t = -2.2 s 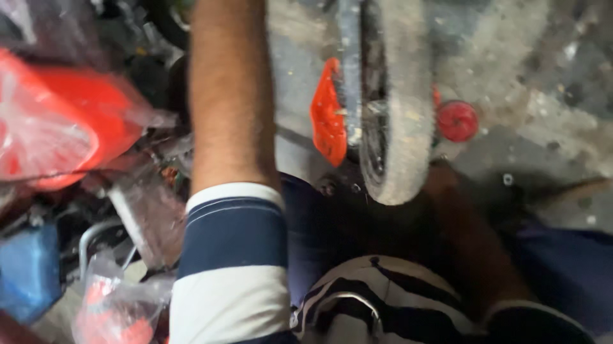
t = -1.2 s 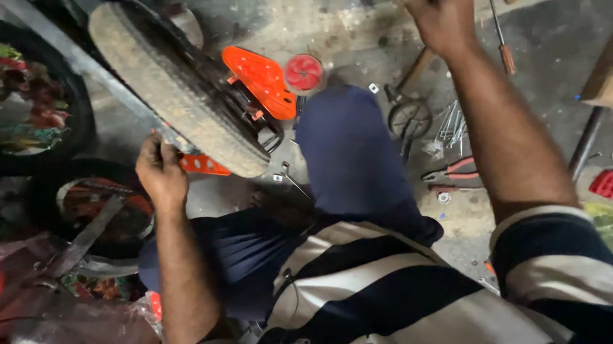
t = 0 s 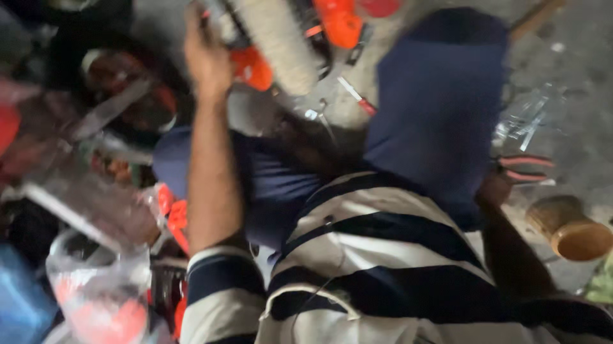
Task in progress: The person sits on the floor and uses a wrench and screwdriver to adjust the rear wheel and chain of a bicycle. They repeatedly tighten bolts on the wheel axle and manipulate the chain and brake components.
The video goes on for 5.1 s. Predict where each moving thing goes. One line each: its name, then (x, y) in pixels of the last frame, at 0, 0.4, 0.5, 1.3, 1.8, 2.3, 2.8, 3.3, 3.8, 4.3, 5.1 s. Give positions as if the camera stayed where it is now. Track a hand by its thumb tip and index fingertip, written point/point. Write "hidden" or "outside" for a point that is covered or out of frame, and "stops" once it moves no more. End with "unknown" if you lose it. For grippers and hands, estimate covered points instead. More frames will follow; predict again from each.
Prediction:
small bicycle with orange footrests: (268, 24) outside outside outside outside outside outside outside outside outside outside
silver offset ring wrench: (328, 127) (328, 127) (328, 127) (329, 119) (331, 112) (370, 70) (352, 18) (352, 14) (374, 33) (360, 20) (349, 19)
left hand: (210, 23)/(198, 2) (199, 16)/(207, 11) (208, 19)/(220, 17) (210, 18)/(218, 27) (209, 18)/(215, 23) (215, 15)/(226, 24) (213, 16)/(222, 18) (216, 12)/(227, 21) (215, 8)/(230, 28) (220, 11)/(234, 30) (221, 12)/(237, 22)
right hand: (481, 161)/(482, 157) (492, 68)/(499, 54) (392, 106)/(378, 91) (322, 133)/(319, 130) (323, 128)/(322, 126) (372, 76)/(374, 76) (337, 17)/(337, 0) (329, 31)/(328, 14) (347, 47)/(355, 26) (339, 28)/(345, 7) (331, 6)/(334, 3)

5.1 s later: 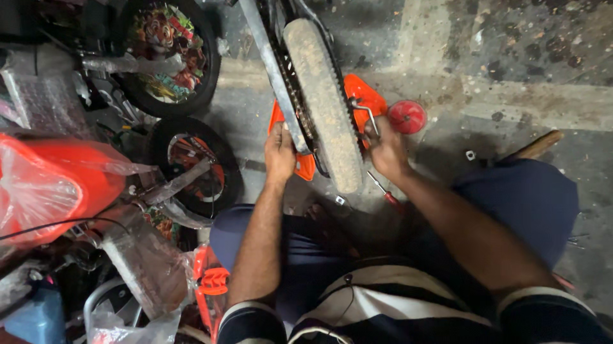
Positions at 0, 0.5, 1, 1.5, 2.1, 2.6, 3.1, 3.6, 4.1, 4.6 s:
small bicycle with orange footrests: (308, 91) (309, 91) (311, 95) (312, 85) (292, 59) (297, 56) (325, 89) (327, 93) (311, 117) (302, 129)
silver offset ring wrench: (376, 134) (377, 132) (384, 135) (396, 153) (386, 139) (391, 144) (398, 124) (408, 95) (423, 53) (274, 178)
left hand: (286, 127)/(295, 133) (285, 128)/(293, 133) (287, 129)/(293, 131) (290, 127)/(294, 129) (292, 122)/(295, 128) (294, 122)/(297, 126) (298, 127)/(302, 134) (298, 128)/(300, 133) (266, 136)/(256, 127) (279, 188)/(283, 176)
right hand: (368, 130)/(370, 128) (371, 118)/(366, 119) (374, 124)/(375, 118) (372, 140)/(363, 128) (383, 153)/(387, 135) (387, 152)/(392, 140) (362, 126)/(363, 106) (360, 77)/(362, 41) (419, 87)/(427, 79) (310, 160)/(325, 127)

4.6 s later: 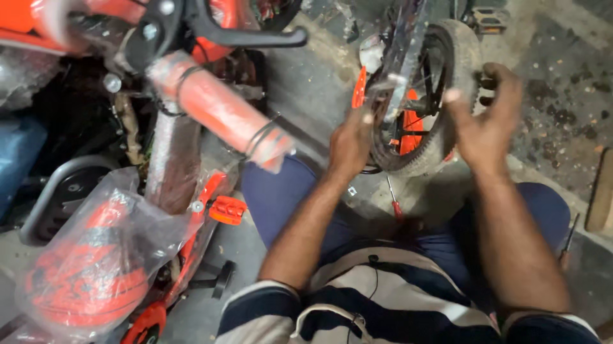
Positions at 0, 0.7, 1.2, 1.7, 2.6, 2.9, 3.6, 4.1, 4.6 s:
small bicycle with orange footrests: (421, 81) (415, 80) (416, 80) (421, 79) (430, 77) (432, 77) (436, 78) (430, 80) (432, 83)
silver offset ring wrench: (365, 110) (359, 128) (358, 114) (361, 112) (364, 110) (359, 119) (366, 121) (368, 125) (371, 125)
left hand: (367, 120)/(370, 115) (364, 132)/(361, 132) (373, 116)/(365, 114) (372, 117)/(368, 113) (367, 113)/(365, 112) (363, 121)/(363, 120) (367, 122)/(367, 123) (367, 137)/(365, 112) (367, 141)/(366, 115)
right hand: (440, 99)/(479, 74) (429, 105)/(482, 65) (432, 110)/(476, 73) (433, 107)/(479, 70) (387, 144)/(384, 116) (386, 144)/(385, 118) (384, 145)/(382, 122) (383, 145)/(383, 124) (384, 150)/(385, 128)

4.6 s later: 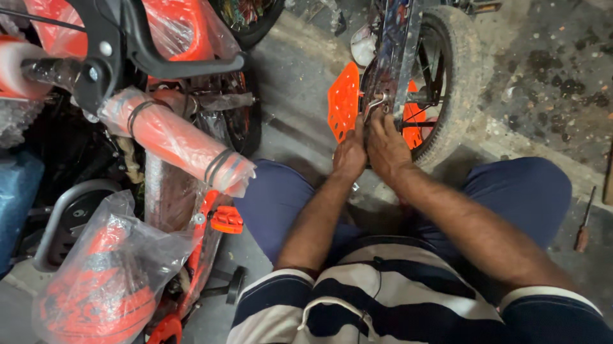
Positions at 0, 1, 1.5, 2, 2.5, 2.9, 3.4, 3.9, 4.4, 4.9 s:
silver offset ring wrench: (362, 124) (358, 128) (355, 126) (362, 128) (361, 127) (364, 132) (357, 152) (368, 155) (378, 182) (382, 110)
left hand: (360, 140)/(356, 114) (354, 144)/(355, 118) (351, 138)/(357, 117) (358, 142)/(357, 120) (356, 144)/(355, 119) (366, 139)/(362, 137) (358, 161)/(359, 175) (374, 166)/(370, 175) (394, 183)/(394, 167) (396, 97)/(408, 81)
right hand: (377, 149)/(376, 126) (371, 141)/(374, 126) (386, 126)/(391, 114) (379, 136)/(395, 112) (437, 93)/(479, 70) (481, 85)/(470, 78) unknown

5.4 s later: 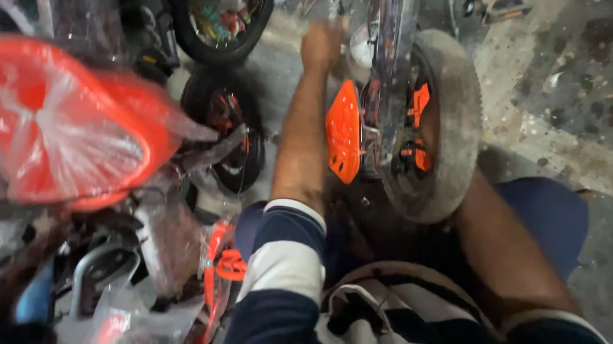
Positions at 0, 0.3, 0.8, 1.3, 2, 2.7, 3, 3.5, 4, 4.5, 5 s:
silver offset ring wrench: (333, 33) (345, 98) (347, 117) (337, 108) (364, 196) (351, 207) (348, 206) (359, 209) (361, 183) (343, 126) (346, 114)
left hand: (350, 33)/(341, 40) (340, 70)/(337, 74) (359, 118)/(357, 130) (353, 109)/(348, 111) (367, 161)/(363, 147) (361, 169)/(353, 153) (360, 164)/(351, 147) (368, 165)/(359, 150) (380, 148)/(364, 145) (359, 104)/(353, 106) (355, 120)/(348, 113)

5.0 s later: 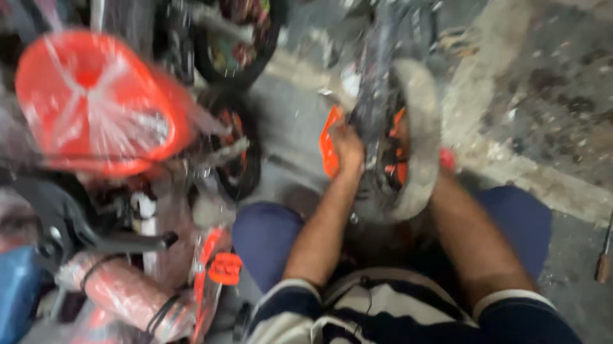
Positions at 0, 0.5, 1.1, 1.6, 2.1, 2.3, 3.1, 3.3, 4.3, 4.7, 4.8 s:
small bicycle with orange footrests: hidden hidden (396, 86) (383, 118) (387, 109) stops
silver offset ring wrench: (342, 117) (321, 123) (365, 212) (374, 230) stops
left hand: (349, 128)/(344, 122) (331, 119)/(327, 119) (369, 203)/(356, 201) (350, 142)/(352, 141) (353, 142)/(356, 142) (355, 146)/(358, 141) (352, 136)/(350, 140) (354, 135)/(350, 140) (352, 139)/(351, 138) stops

